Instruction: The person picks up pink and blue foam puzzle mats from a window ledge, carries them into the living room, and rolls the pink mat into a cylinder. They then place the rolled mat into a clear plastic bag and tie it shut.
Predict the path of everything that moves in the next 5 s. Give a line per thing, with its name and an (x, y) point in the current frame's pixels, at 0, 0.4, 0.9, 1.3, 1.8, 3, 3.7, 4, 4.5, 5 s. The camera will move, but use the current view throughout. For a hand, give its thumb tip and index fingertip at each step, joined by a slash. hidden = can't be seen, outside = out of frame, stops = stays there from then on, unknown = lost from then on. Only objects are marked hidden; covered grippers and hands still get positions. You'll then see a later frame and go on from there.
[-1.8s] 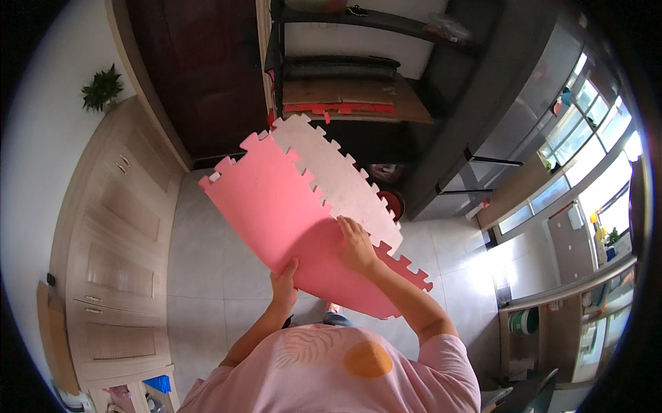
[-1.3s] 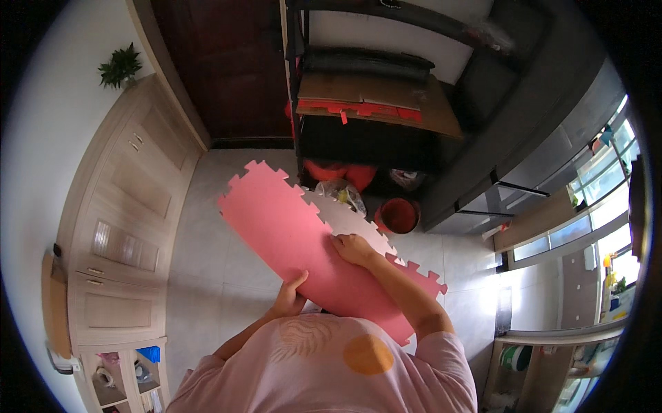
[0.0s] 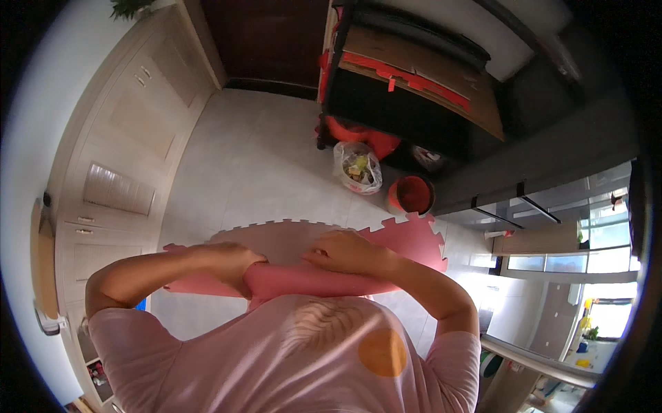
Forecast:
pink foam puzzle mat: (305, 264) (294, 264) (293, 272) (295, 273) (306, 270) (313, 286) (307, 261) (303, 255) (329, 224) (347, 182)
left hand: (249, 299)/(262, 275) (241, 281)/(259, 272) (260, 260)/(270, 249) (273, 294)/(287, 258) (275, 279)/(302, 257) (308, 267)/(293, 269) (288, 277)/(298, 243) (292, 276)/(298, 244) (284, 210)/(285, 197) (350, 211)/(351, 194)
right hand: (308, 262)/(317, 254) (322, 268)/(313, 252) (302, 256)/(309, 265) (294, 256)/(300, 270) (315, 252)/(320, 266) (303, 292)/(299, 283) (314, 277)/(314, 243) (306, 282)/(306, 246) (337, 241)/(349, 224) (375, 220)/(376, 196)

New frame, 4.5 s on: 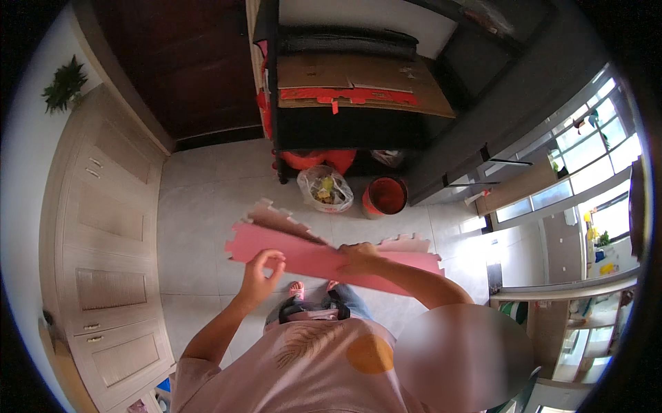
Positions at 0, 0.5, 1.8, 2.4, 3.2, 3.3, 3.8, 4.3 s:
pink foam puzzle mat: (326, 260) (329, 217) (361, 194) (364, 194) (368, 193) (368, 193) (372, 199) (361, 210)
clear plastic bag with scraps: (325, 189) (325, 189) (319, 191) (330, 185) (310, 200) (308, 202) (313, 201) (310, 195)
left hand: (282, 266)/(279, 253) (341, 244)/(336, 226) (295, 179)/(298, 178) (306, 172)/(308, 172) (283, 203)/(284, 206) (284, 210)/(280, 210) (314, 195)/(314, 191) (302, 168)/(299, 170)
right hand: (339, 274)/(343, 253) (367, 243)/(360, 220) (376, 209)/(376, 200) unknown

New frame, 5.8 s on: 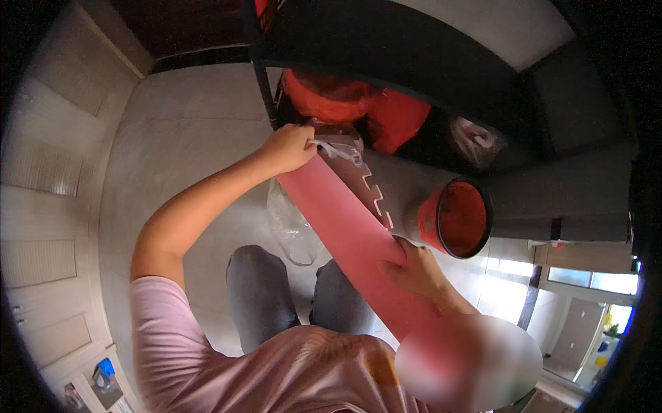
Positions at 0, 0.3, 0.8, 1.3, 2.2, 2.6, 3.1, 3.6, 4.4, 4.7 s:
pink foam puzzle mat: (362, 240) (361, 237) (359, 237) (353, 242) (353, 251) (346, 246) (349, 253) (351, 257) (373, 266) (376, 257)
clear plastic bag with scraps: (300, 206) (302, 199) (299, 199) (314, 180) (308, 185) (307, 183) (309, 168) (304, 181) (314, 187) (309, 179)
left hand: (314, 143)/(305, 141) (304, 136)/(296, 134) (296, 136)/(297, 126) (298, 158)/(301, 150) (276, 155)/(277, 148) (274, 149)/(278, 143) (323, 188)/(326, 185) (316, 244)/(322, 229) (316, 261)/(321, 237) (319, 261)/(313, 239)
right hand: (387, 266)/(396, 237) (385, 258)/(397, 234) (379, 264)/(394, 239) (345, 261)/(381, 224) (332, 220)/(350, 180) (338, 215)/(353, 180) (320, 213)/(330, 193) (326, 213)/(339, 185) (289, 264)/(293, 259) (300, 243)/(304, 240)

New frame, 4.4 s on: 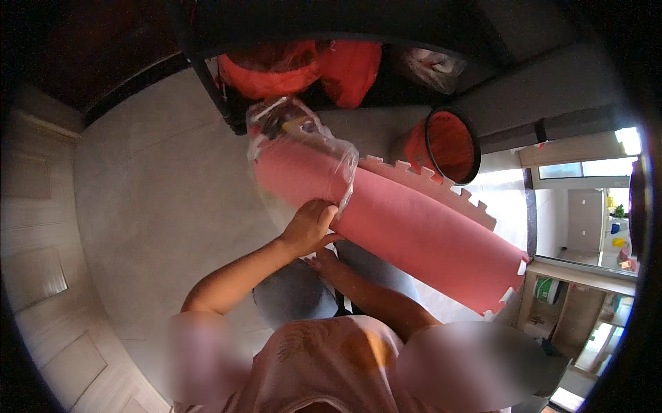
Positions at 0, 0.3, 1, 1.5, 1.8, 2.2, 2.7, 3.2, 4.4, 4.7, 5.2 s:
pink foam puzzle mat: (391, 219) (390, 209) (376, 123) (367, 113) (366, 108) (365, 98) (368, 102) (369, 103) (368, 108) stops
clear plastic bag with scraps: (302, 165) (293, 159) (287, 179) (292, 190) (298, 190) (306, 192) (309, 194) (301, 192) (301, 196) (301, 198) (307, 208)
left hand: (339, 237)/(336, 212) (342, 236)/(329, 216) (320, 197)/(307, 198) (329, 213)/(318, 203) (338, 199)/(334, 188) (339, 205)/(332, 185) (338, 206)/(327, 188) (356, 206)/(342, 186) (340, 200)/(333, 197) (342, 203)/(335, 197) (319, 213)/(316, 207)
right hand: (306, 252)/(307, 246) (307, 226)/(309, 222) (367, 169)/(360, 167) (348, 178)/(345, 163) (336, 185)/(339, 167) (348, 185)/(338, 177) (352, 185)/(345, 179) (346, 182)/(339, 174) (340, 190)/(345, 186) (337, 190)/(340, 184) (350, 193)/(349, 190)

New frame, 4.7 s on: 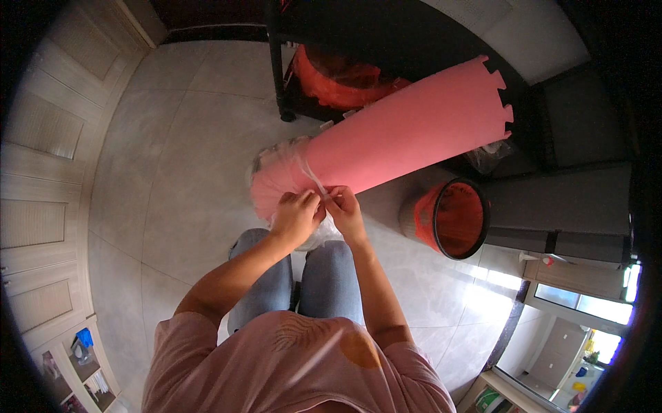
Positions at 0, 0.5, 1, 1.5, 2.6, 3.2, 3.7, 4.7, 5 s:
pink foam puzzle mat: (383, 139) (382, 144) (390, 140) (378, 166) (371, 105) (375, 117) (372, 117) (370, 115) (378, 125)
clear plastic bag with scraps: (290, 188) (291, 200) (294, 195) (273, 212) (294, 194) (294, 197) (292, 195) stops
left hand: (321, 210)/(317, 201) (299, 210)/(300, 204) (298, 208)/(306, 211) (271, 242)/(281, 245) (307, 207)/(315, 207) (305, 226)/(306, 220) (326, 225)/(324, 217) (308, 212)/(307, 208) (304, 213)/(304, 209)
right hand: (324, 198)/(329, 194) (332, 206)/(334, 203) (321, 205)/(323, 205) (288, 257)/(290, 252) (312, 202)/(311, 204) (326, 220)/(327, 211) (324, 211)/(331, 201) (322, 211)/(317, 202) (319, 216)/(323, 210)

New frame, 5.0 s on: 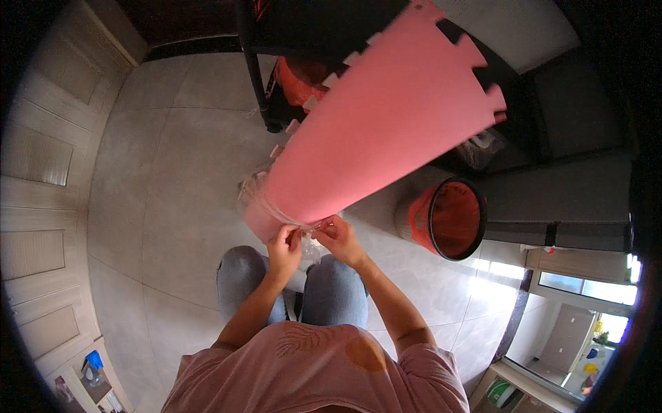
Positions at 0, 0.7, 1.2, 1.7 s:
right hand: (314, 232)/(317, 226) (313, 231)/(307, 225) (315, 245)/(315, 234) (305, 232)/(304, 233)

